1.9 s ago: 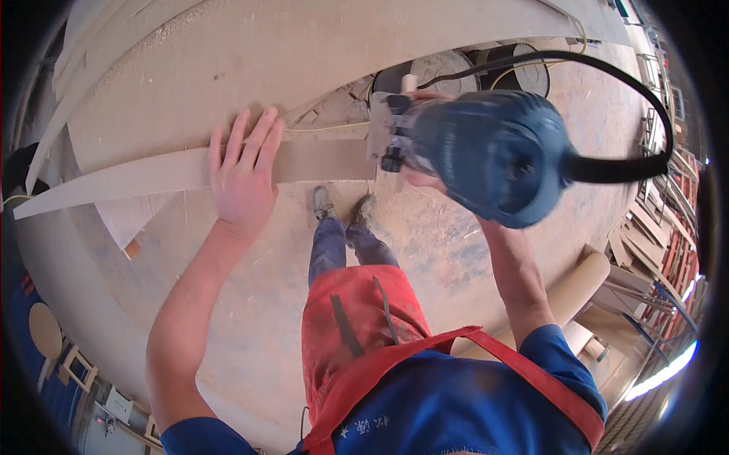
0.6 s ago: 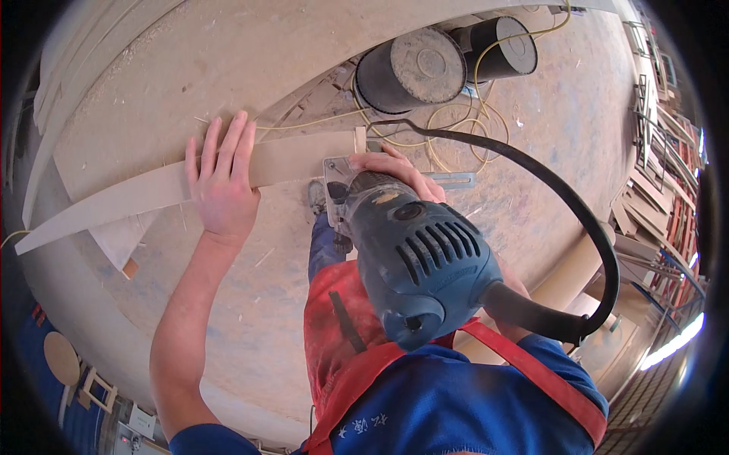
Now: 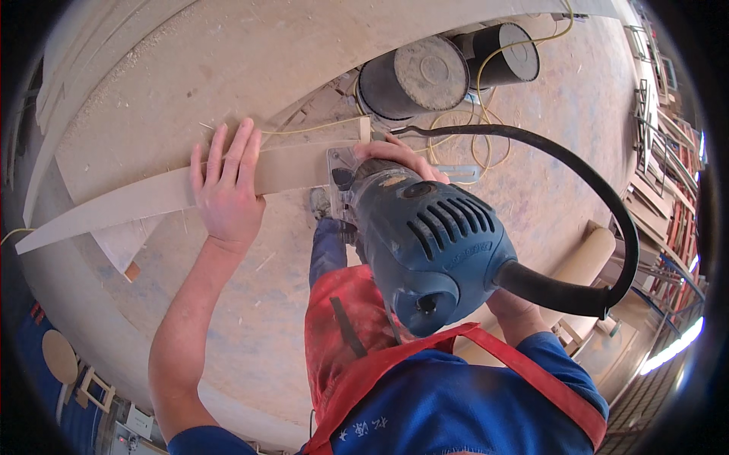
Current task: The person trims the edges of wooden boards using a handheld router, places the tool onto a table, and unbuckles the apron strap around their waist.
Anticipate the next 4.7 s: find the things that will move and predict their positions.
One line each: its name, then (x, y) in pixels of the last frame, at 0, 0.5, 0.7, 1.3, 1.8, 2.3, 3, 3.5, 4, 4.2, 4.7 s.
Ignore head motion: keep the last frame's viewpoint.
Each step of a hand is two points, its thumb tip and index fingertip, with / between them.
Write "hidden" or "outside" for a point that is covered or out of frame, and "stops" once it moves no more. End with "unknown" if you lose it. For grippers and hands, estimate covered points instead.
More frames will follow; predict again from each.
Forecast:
blue handheld trim router: (419, 233) (416, 195) (427, 169) (511, 201) (539, 236) (553, 238) (558, 241) (563, 222) (556, 222) (555, 228) (558, 247)
long wooden strip: (205, 184) (203, 184) (203, 185) (181, 169) (244, 125) (194, 122) (168, 163) (49, 271) hidden hidden (178, 101)
left hand: (239, 177)/(256, 130) (237, 182)/(254, 131) (242, 184)/(256, 132) (237, 171)/(254, 121) (372, 119)/(390, 80) (120, 151)/(113, 155) (108, 184)/(100, 181) unknown
right hand: (374, 211)/(373, 155) (365, 185)/(355, 130) (376, 178)/(371, 120) (451, 223)/(469, 186) (495, 249)/(509, 228) (514, 238)/(519, 227) (517, 247)/(523, 231) (517, 233)/(522, 216) (510, 234)/(513, 216) (512, 233)/(517, 214) (518, 251)/(524, 230)

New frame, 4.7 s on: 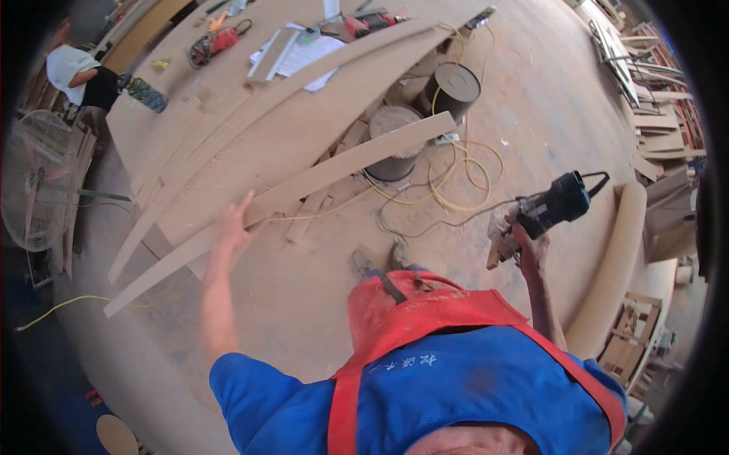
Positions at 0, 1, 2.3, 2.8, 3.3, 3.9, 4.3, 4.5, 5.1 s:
blue handheld trim router: (544, 210) (531, 210) (452, 246) (445, 254) (445, 245) (445, 233) (439, 223) (441, 218) (434, 207)
long wooden strip: (262, 206) (259, 236) (303, 250) stops
left hand: (243, 229)/(251, 191) (272, 246)/(267, 212) (324, 212)/(324, 194) stops
right hand: (517, 227)/(518, 213) (499, 245)/(500, 224) (424, 242)/(413, 211) (419, 250)/(408, 217) unknown

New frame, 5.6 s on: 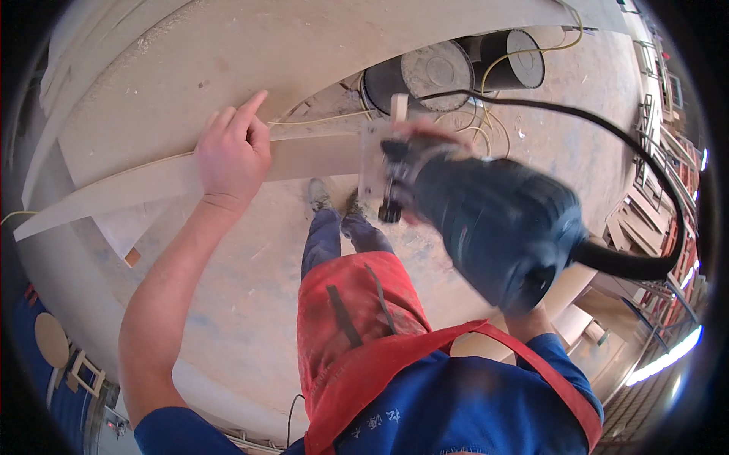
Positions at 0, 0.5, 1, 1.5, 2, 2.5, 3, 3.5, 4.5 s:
blue handheld trim router: (478, 216) (411, 251) (404, 249) (411, 228) (425, 162) (523, 246) (526, 286) (526, 270) (526, 262)
long wooden strip: (196, 173) (195, 172) (195, 170) (195, 172) (194, 172) (169, 165) (244, 63) (207, 74) (207, 74)
long wooden strip: (102, 59) (102, 59) (102, 59) (102, 59) (102, 59) (102, 59) (102, 59) (102, 59) outside
left hand: (253, 120)/(265, 96) (249, 118)/(263, 94) (248, 118)/(262, 94) (251, 119)/(264, 95) (249, 122)/(261, 96) (260, 117)/(272, 92) (439, 12)/outside (198, 54)/(207, 21) outside
right hand: (412, 161)/(404, 133) (376, 231)/(376, 178) (369, 225)/(371, 170) (371, 206)/(372, 148) (371, 178)/(372, 114) (471, 256)/(489, 230) (481, 283)/(502, 266) (473, 263)/(494, 246) (474, 260)/(493, 242)

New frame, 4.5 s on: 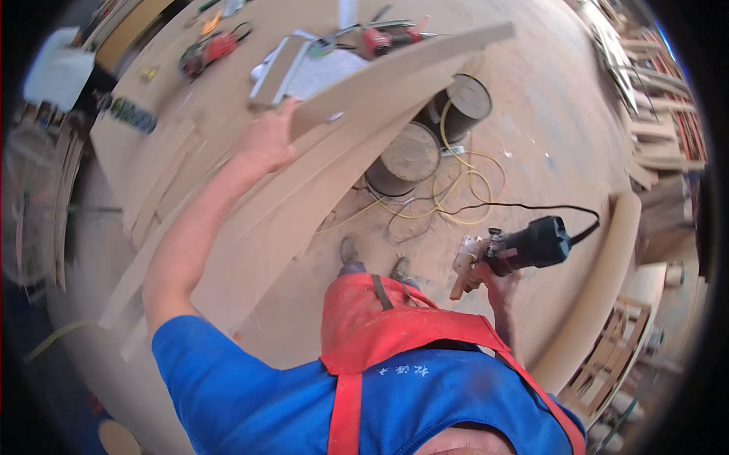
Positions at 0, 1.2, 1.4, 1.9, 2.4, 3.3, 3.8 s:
blue handheld trim router: (518, 250) (522, 235) (522, 238) (520, 240) stops
long wooden strip: (290, 123) (293, 270) (290, 270) (298, 245) (289, 238) (309, 220) (306, 205)
left hand: (284, 147)/(291, 98) (310, 268)/(312, 241) (296, 277)/(297, 251) (285, 265)/(287, 242) (294, 253)/(291, 229) (301, 234)/(306, 205) (301, 222)/(301, 191)

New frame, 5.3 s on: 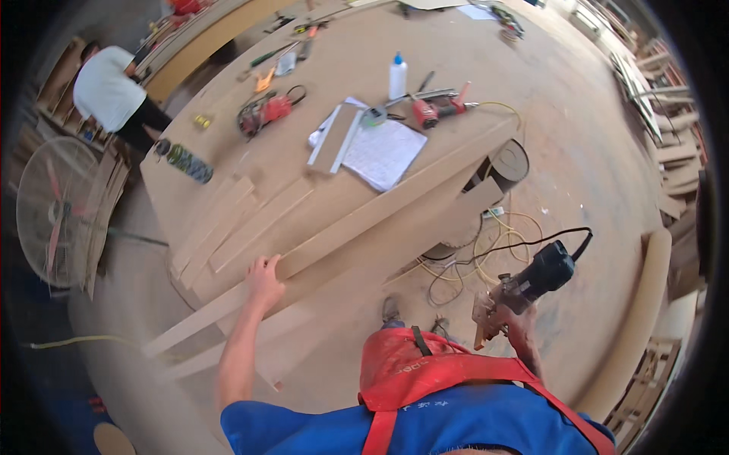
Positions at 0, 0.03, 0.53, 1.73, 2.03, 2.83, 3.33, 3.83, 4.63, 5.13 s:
blue handheld trim router: (530, 282) (532, 282) (532, 281) (527, 320) (516, 328) (494, 335) (478, 332) (484, 335) (510, 378) (462, 418)
long wooden strip: (319, 245) (321, 238) (327, 166) (320, 174) (320, 174) (338, 158) (313, 149) (236, 211) stops
long wooden strip: (336, 298) (336, 298) (336, 298) (336, 298) (336, 298) (336, 298) (336, 298) (377, 233) (316, 291) (316, 291)
left hand: (275, 280)/(277, 254) (274, 276)/(276, 249) (304, 197)/(293, 166) (324, 246)/(316, 223) (279, 220)/(276, 198) (288, 190)/(293, 165) (290, 183)/(290, 162) (336, 292)/(345, 275) (510, 357)/(518, 319) (471, 390)/(474, 358)
right hand: (501, 307)/(502, 294) (501, 307)/(503, 294) (500, 307)/(506, 291) (489, 333)/(497, 318) (490, 333)/(496, 316) (447, 339)/(457, 326) (441, 339)/(450, 325) (439, 337)/(447, 324) (451, 368)/(465, 345) (433, 385)/(443, 365)

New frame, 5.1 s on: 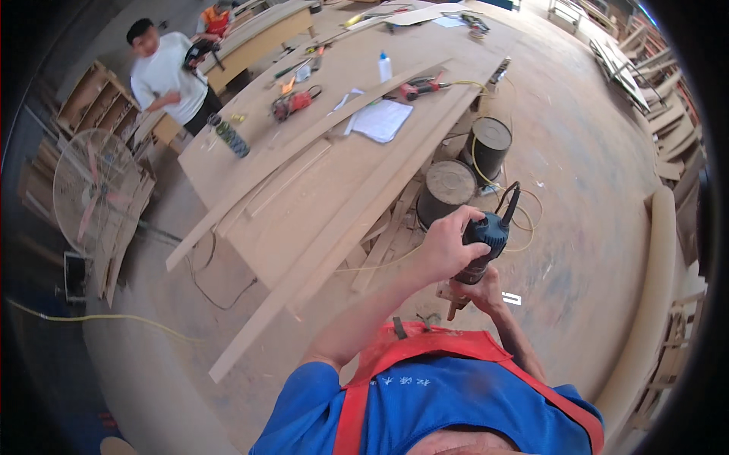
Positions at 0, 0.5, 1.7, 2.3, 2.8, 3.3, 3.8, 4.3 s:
blue handheld trim router: (478, 250) (386, 211) (348, 153) (346, 155) (351, 158) (337, 168) stops
left hand: (483, 248)/(475, 216) (336, 293)/(332, 280) (359, 338)/(364, 336) (369, 357)/(371, 348) (361, 363)/(362, 352) (362, 356)/(357, 350) (358, 358)/(351, 354) (363, 355)/(367, 351)
right hand: (453, 284)/(458, 265) (385, 237)/(383, 232) (334, 157)/(336, 167) (333, 150)/(337, 160) (349, 152)/(352, 166) (366, 310)/(364, 308) (371, 342)/(372, 338) (367, 344)/(371, 343)

